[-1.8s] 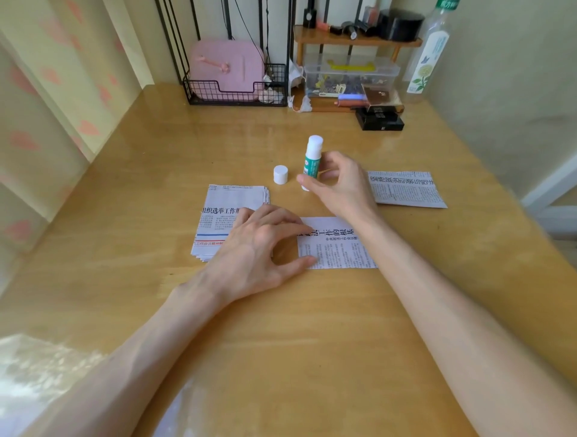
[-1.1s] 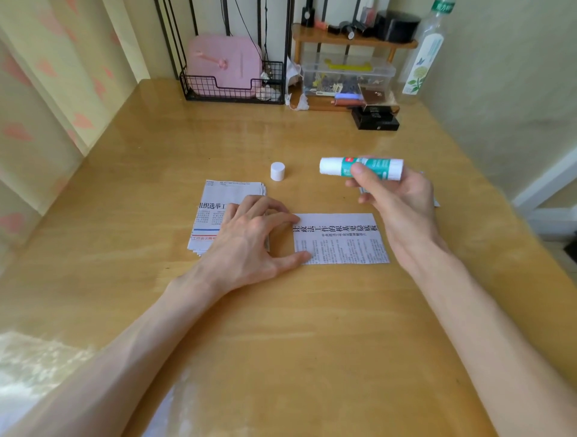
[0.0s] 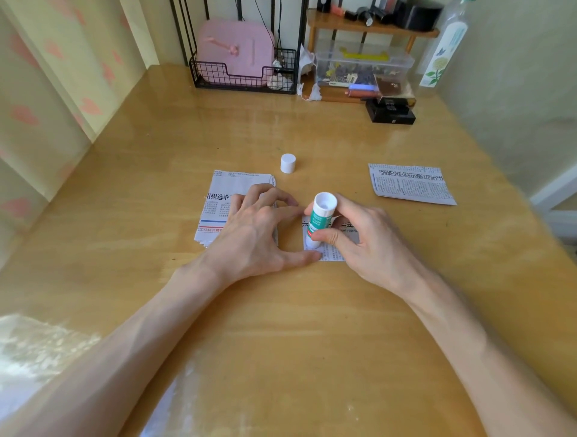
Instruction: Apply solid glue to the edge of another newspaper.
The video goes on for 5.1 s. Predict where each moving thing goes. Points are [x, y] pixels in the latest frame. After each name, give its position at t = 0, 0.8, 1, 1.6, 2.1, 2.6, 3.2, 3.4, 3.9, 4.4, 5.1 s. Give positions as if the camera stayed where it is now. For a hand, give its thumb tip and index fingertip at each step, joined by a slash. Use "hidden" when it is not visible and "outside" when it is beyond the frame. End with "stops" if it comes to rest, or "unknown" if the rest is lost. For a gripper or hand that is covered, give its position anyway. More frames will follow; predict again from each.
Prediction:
green and white glue stick: [319, 220] [314, 209] [314, 208] [315, 200] [317, 193] [335, 180] [314, 199] [314, 195] [343, 184] [317, 214] [320, 192]
left hand: [322, 255]/[311, 217] [320, 255]/[307, 211] [320, 255]/[308, 211] [320, 255]/[308, 212] [321, 257]/[300, 202] [321, 257]/[302, 207] [321, 256]/[300, 200] stops
right hand: [313, 231]/[312, 218] [302, 222]/[321, 206] [302, 221]/[322, 205] [301, 212]/[323, 195] [312, 206]/[321, 193] [323, 189]/[338, 182] [305, 212]/[321, 200] [306, 206]/[322, 195] [329, 195]/[343, 180] [313, 227]/[317, 212] [318, 201]/[322, 189]

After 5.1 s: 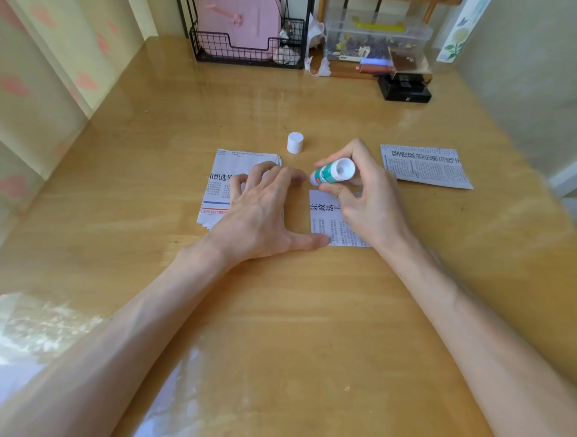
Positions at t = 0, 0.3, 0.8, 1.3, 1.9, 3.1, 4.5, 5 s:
green and white glue stick: [330, 173] [342, 171] [324, 182] [356, 150] [376, 162] [345, 172] [337, 177] [353, 157]
left hand: [331, 241]/[306, 181] [331, 241]/[305, 180] [330, 240]/[305, 180] [332, 242]/[308, 180] [331, 239]/[319, 195] [331, 229]/[312, 186] stops
right hand: [328, 182]/[332, 170] [329, 182]/[341, 169] [313, 197]/[332, 184] [342, 160]/[356, 146] [359, 169]/[376, 156] [332, 173]/[348, 174] [329, 185]/[344, 170] [344, 160]/[359, 151]

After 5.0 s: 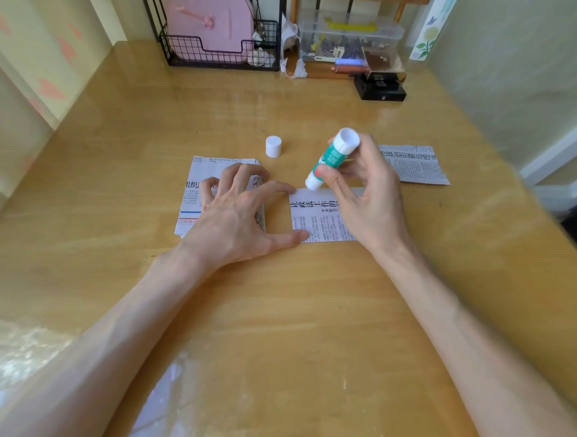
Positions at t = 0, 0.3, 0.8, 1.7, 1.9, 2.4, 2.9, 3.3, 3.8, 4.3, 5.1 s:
green and white glue stick: [331, 159] [316, 171] [353, 165] [370, 145] [319, 169] [346, 165] [380, 164] [379, 149] [310, 180] [333, 172] [331, 160]
right hand: [322, 163]/[336, 153] [307, 179]/[321, 170] [344, 172]/[358, 164] [359, 144]/[378, 143] [312, 172]/[327, 163] [334, 169]/[354, 162] [368, 168]/[387, 159] [369, 147]/[381, 141] [298, 188]/[317, 183] [322, 179]/[329, 169] [324, 171]/[332, 158]

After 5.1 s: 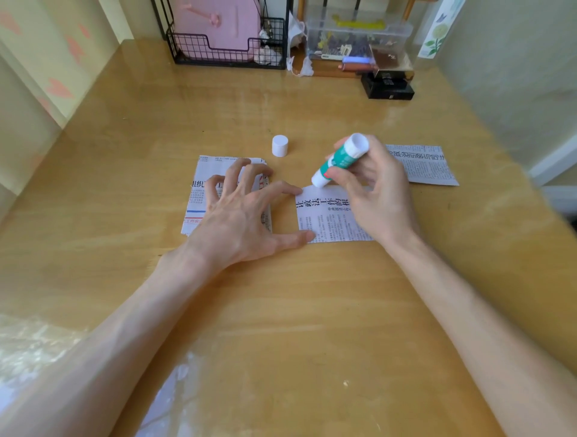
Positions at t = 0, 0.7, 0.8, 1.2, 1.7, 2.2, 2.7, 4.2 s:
green and white glue stick: [339, 160] [327, 180] [327, 172] [357, 159] [332, 183] [350, 158] [337, 192] [338, 198]
right hand: [332, 171]/[340, 158] [317, 191]/[330, 181] [316, 182]/[330, 171] [346, 169]/[348, 149] [324, 194]/[332, 182] [337, 166]/[346, 149] [323, 201]/[340, 194] [326, 208]/[337, 199]

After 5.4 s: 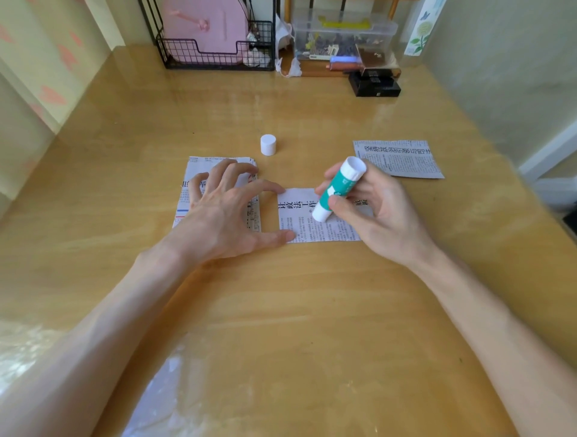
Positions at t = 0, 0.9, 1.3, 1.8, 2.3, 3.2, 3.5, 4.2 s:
green and white glue stick: [338, 188] [330, 167] [348, 161] [332, 192] [333, 167] [341, 185] [341, 166] [350, 193]
right hand: [333, 199]/[331, 183] [323, 176]/[329, 167] [337, 168]/[339, 154] [324, 202]/[327, 189] [329, 175]/[335, 167] [334, 194]/[342, 185] [337, 174]/[342, 165] [346, 205]/[349, 187]

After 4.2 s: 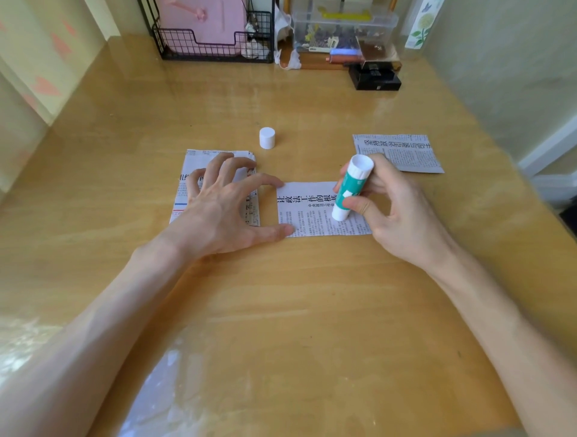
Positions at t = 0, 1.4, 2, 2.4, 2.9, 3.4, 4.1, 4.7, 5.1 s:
green and white glue stick: [351, 187] [376, 149] [350, 149] [324, 161] [342, 159] [363, 157] [343, 157] [338, 153] [319, 167]
right hand: [346, 199]/[350, 181] [362, 157]/[373, 132] [345, 155]/[347, 140] [312, 174]/[327, 164] [331, 173]/[343, 160] [350, 170]/[362, 155] [334, 170]/[344, 143] [329, 155]/[340, 146] [309, 172]/[325, 166]

